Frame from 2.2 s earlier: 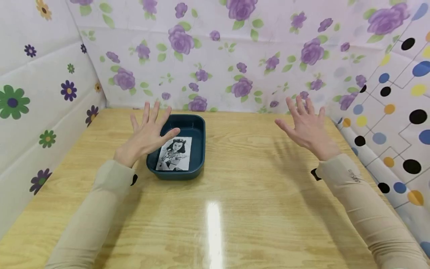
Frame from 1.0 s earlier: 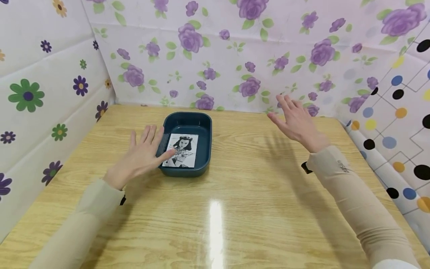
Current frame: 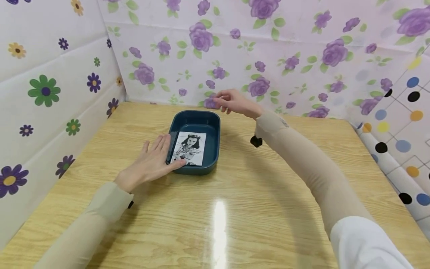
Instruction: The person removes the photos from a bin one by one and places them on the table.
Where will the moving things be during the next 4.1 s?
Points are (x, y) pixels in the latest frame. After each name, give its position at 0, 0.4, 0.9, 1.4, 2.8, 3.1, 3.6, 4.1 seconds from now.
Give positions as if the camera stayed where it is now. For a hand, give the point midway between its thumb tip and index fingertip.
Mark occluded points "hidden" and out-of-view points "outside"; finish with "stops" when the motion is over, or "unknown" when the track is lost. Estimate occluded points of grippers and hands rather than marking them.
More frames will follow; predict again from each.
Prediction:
black-and-white photo of a long-haired woman on a white background: (189, 148) (189, 148) (189, 148) (189, 148) (188, 143) (189, 142) (196, 127) (232, 120)
right hand: (211, 102) (193, 123) (192, 132) (190, 135) (189, 131) (190, 130) (198, 115) (233, 110)

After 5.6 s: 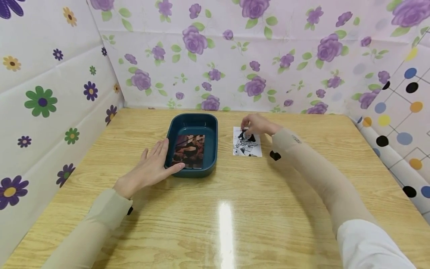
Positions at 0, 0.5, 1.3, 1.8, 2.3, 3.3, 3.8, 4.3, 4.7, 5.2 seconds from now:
dark reddish-brown photo: (189, 151) (189, 151) (187, 152) (188, 151) (188, 149) (190, 134) (225, 122) (275, 136) (280, 142) (280, 142)
right hand: (240, 132) (206, 113) (188, 137) (189, 140) (189, 138) (193, 121) (227, 111) (272, 125) (277, 132) (274, 133)

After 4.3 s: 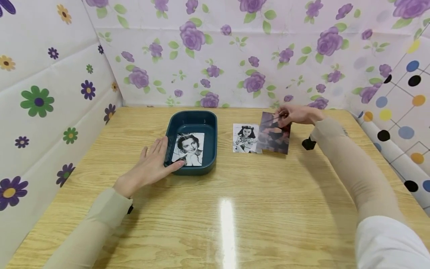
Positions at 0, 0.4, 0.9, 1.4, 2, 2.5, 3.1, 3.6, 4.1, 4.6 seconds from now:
black-and-white close-up portrait photo: (188, 149) (188, 149) (188, 149) (188, 149) (188, 149) (187, 150) (187, 150) (186, 147) (187, 143) (197, 126)
right hand: (272, 122) (276, 129) (274, 129) (259, 122) (199, 117) (187, 134) (188, 138) (186, 135) (186, 131) (198, 115)

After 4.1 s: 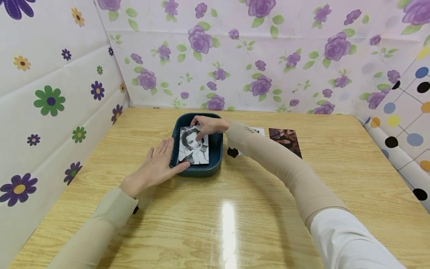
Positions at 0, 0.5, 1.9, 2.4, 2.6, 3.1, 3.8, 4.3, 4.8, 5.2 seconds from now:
black-and-white close-up portrait photo: (193, 145) (204, 128) (321, 147) (317, 147) stops
right hand: (192, 133) (204, 117) (314, 134) (308, 136) (308, 136) (271, 118) (205, 118) (194, 135) (194, 140) (194, 140)

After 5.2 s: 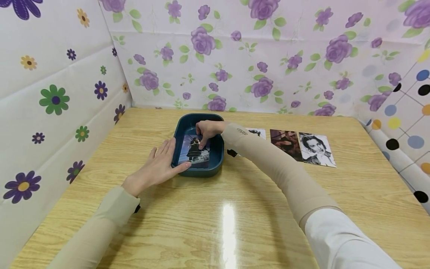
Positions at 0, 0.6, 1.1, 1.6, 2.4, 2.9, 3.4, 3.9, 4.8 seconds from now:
blue photo of a figure in a dark dress: (194, 151) (195, 148) (196, 147) (200, 132) (247, 123) (292, 131) (342, 144) (357, 154) (355, 152)
right hand: (196, 141) (195, 137) (194, 135) (201, 121) (247, 113) (291, 120) (337, 132) (349, 142) (345, 140)

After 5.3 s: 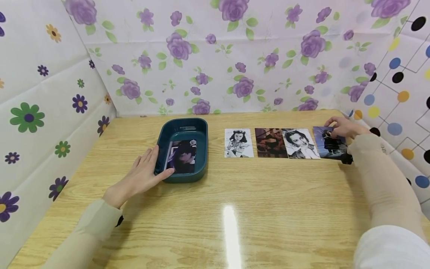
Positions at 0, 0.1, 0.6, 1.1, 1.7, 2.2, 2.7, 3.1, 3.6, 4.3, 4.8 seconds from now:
dark purple portrait photo: (181, 156) (181, 156) (181, 156) (181, 156) (181, 156) (181, 156) (180, 156) (180, 156) (179, 154) (179, 143) (202, 138)
right hand: (323, 132) (323, 132) (302, 121) (246, 116) (195, 123) (177, 135) (179, 145) (180, 146) (177, 144) (180, 133) (201, 128)

